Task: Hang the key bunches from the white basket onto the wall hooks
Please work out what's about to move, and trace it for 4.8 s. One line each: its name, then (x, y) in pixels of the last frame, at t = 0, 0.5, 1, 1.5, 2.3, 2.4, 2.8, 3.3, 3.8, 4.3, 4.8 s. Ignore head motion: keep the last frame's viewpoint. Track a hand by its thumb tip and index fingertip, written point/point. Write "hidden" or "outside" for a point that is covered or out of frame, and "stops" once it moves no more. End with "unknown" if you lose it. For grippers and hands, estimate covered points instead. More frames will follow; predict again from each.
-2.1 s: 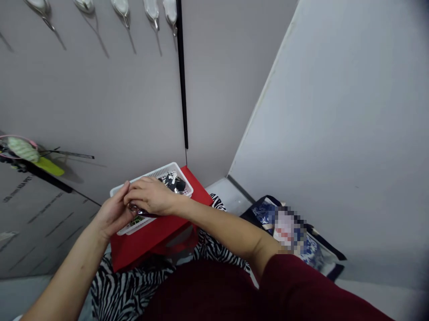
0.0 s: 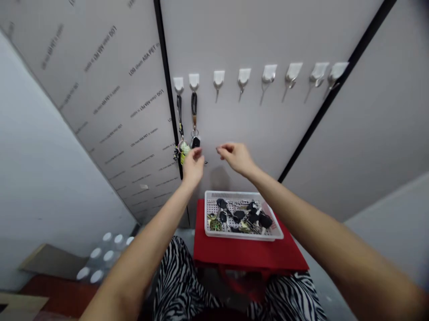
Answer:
key bunch with silver clip: (223, 206) (223, 206) (233, 209) (230, 201) (219, 117) (219, 117) (218, 123) (215, 120) stops
key bunch with black fob: hidden hidden hidden hidden (226, 221) (226, 221) (226, 221) (226, 221) (239, 223) (236, 216) (234, 219)
left hand: (203, 159)/(203, 151) (224, 206)/(227, 200) (227, 208)/(227, 205) (232, 192)/(237, 195) (219, 98)/(224, 103) (220, 99)/(224, 105) (219, 115)/(220, 115) (229, 200)/(232, 195) (232, 220)/(235, 219) (227, 209)/(229, 210) (226, 212)/(230, 211)
right hand: (219, 151)/(216, 154) (244, 210)/(241, 207) (241, 207)/(239, 206) (235, 184)/(231, 186) (220, 93)/(220, 92) (220, 96)/(220, 94) (224, 104)/(223, 104) (247, 206)/(244, 206) (244, 226)/(239, 215) (251, 211)/(246, 207) (246, 208)/(248, 206)

